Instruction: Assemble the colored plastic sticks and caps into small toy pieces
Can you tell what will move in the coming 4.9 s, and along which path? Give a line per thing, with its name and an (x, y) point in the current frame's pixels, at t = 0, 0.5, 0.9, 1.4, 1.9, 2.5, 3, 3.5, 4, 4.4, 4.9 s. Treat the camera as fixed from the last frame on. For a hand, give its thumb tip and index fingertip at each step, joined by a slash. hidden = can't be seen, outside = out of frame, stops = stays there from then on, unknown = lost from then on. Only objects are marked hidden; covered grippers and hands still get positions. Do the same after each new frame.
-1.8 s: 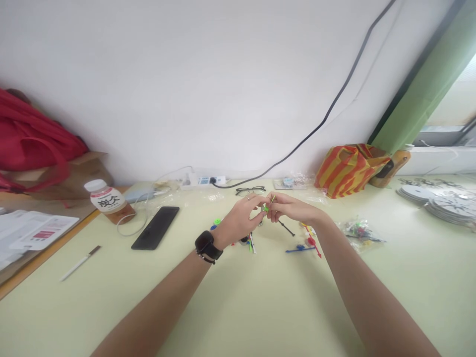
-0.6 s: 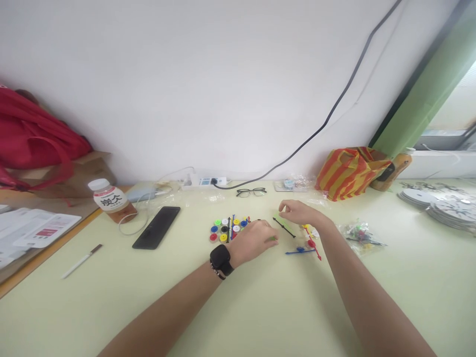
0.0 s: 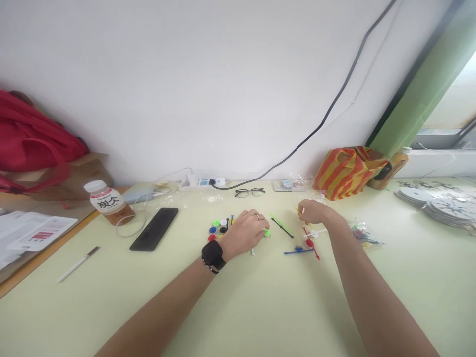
yellow plastic cap: (300, 210) (291, 200) (282, 206) (264, 218) (259, 236) hidden hidden (257, 232) stops
yellow plastic stick: (300, 214) (292, 198) (271, 212) (270, 204) (276, 212) (283, 222) stops
white plastic cap: (314, 234) (314, 234) (314, 234) (314, 234) (314, 234) (319, 237) (298, 210) (265, 207) (273, 234) (269, 233) (265, 233)
white plastic stick: hidden (310, 234) (310, 234) (310, 234) (310, 234) (322, 229) (299, 209) (267, 203) (282, 208) (283, 215) (283, 215)
left hand: (266, 232)/(268, 236) (263, 238)/(270, 230) (264, 232)/(269, 222) (269, 221)/(266, 222) (262, 240)/(266, 234) (261, 234)/(264, 230) (271, 222)/(276, 209) (265, 212)/(270, 208) (274, 236)/(272, 236) (271, 238)/(270, 242) (263, 232)/(266, 228)
right hand: (305, 221)/(301, 218) (291, 207)/(292, 206) (273, 216)/(274, 213) (268, 208)/(271, 208) (286, 218)/(289, 216) (327, 241)/(319, 231) (300, 215)/(302, 215) (269, 210)/(267, 207) (279, 216)/(276, 210) (293, 226)/(295, 222) (317, 254)/(311, 241)

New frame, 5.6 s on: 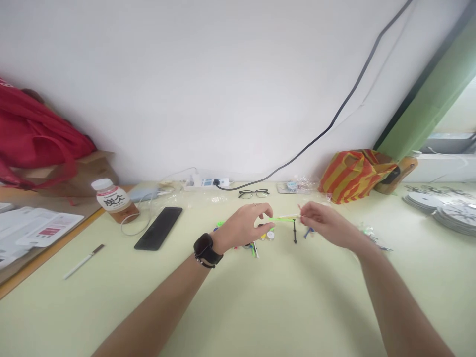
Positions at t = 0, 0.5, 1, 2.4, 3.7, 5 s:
red plastic cap: (293, 244) (272, 238) hidden (262, 242) stops
red plastic stick: (301, 209) (282, 219) (285, 231) (285, 231) (285, 231) (277, 224)
blue plastic cap: (306, 253) (306, 253) hidden (276, 216) hidden (272, 250)
blue plastic stick: (307, 233) (307, 233) (312, 229) (282, 216) (294, 214) hidden
left hand: (275, 225)/(273, 221) (276, 245)/(268, 245) (266, 253)/(272, 240) (280, 222)/(282, 214) (277, 241)/(279, 242) (270, 251)/(274, 230)
right hand: (302, 222)/(305, 223) (279, 227)/(279, 226) (306, 221)/(307, 221) (280, 216)/(277, 210) (283, 219)/(285, 221) (286, 228)/(287, 229)

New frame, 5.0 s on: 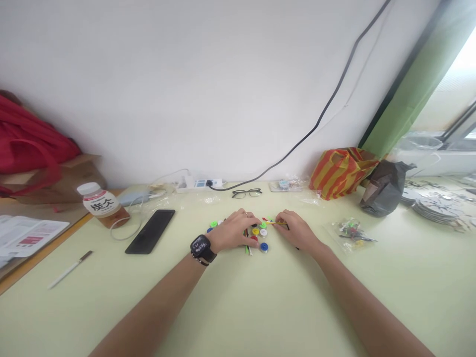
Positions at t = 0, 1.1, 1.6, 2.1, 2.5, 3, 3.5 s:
red plastic stick: (269, 222) (269, 234) hidden hidden hidden hidden hidden
black plastic stick: hidden (290, 246) (295, 246) (281, 236) (270, 233) (269, 233) hidden
left hand: (262, 248)/(265, 228) (270, 246)/(271, 233) (285, 254)/(282, 240) (268, 227)/(269, 221) (255, 218)/(257, 214) (260, 232)/(258, 233) (262, 240)/(262, 229)
right hand: (278, 225)/(278, 226) (280, 234)/(285, 234) (310, 248)/(308, 248) (282, 241)/(285, 239) (267, 234)/(274, 237) (269, 230)/(270, 232) (264, 229)/(262, 232)

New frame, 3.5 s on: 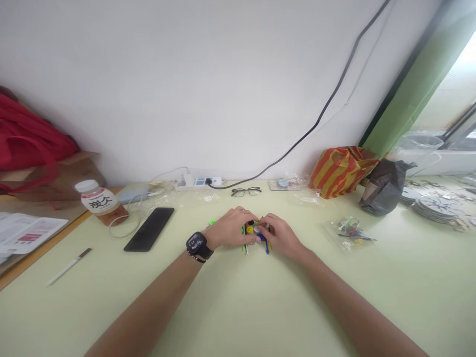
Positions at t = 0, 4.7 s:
clear plastic parts bag: (350, 231) (301, 189)
left hand: (260, 239)/(260, 227) (270, 261)/outside
right hand: (262, 227)/(260, 230) (299, 192)/(297, 188)

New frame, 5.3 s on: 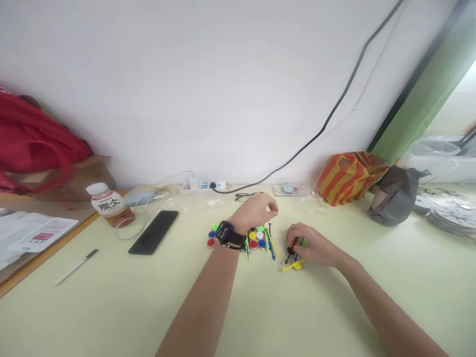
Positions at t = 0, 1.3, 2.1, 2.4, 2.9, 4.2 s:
black plastic stick: (290, 254) (302, 235) (299, 216) (291, 219) (291, 227) (303, 234)
black plastic cap: (291, 251) hidden hidden (288, 218) (291, 223) hidden
red plastic cap: hidden (307, 231) (299, 225) hidden hidden (315, 226)
red plastic stick: hidden hidden (297, 232) hidden hidden (306, 221)
left hand: (278, 214)/(278, 217) (287, 232)/(283, 229) (302, 223)/(299, 219) (295, 221)/(290, 217) (294, 231)/(294, 227) (283, 227)/(283, 224)
right hand: (300, 249)/(294, 252) (308, 239)/(304, 238) (301, 217)/(298, 219) (301, 220)/(300, 223) (294, 228)/(294, 229) (311, 226)/(310, 228)

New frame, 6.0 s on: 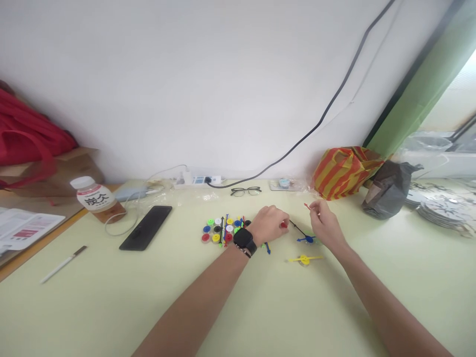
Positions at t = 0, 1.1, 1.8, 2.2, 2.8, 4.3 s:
red plastic stick: (309, 208) (296, 221) stops
white plastic cap: hidden (310, 210) (293, 215) (287, 231) (276, 236) hidden
white plastic stick: hidden (309, 209) (295, 215) (298, 223) hidden hidden
blue plastic cap: (309, 239) (309, 239) (309, 239) (309, 239) (309, 239) (301, 212)
blue plastic stick: (304, 239) (304, 239) (304, 239) (304, 239) (304, 239) (301, 208)
left hand: (287, 230)/(286, 230) (289, 213)/(288, 212) (294, 226)/(294, 225) (291, 238)/(288, 234) (280, 237)/(280, 223) (303, 220)/(303, 209)
right hand: (312, 210)/(312, 211) (312, 210)/(314, 213) (296, 225)/(294, 224) (300, 215)/(293, 209) (318, 238)/(321, 239) (303, 212)/(300, 213)

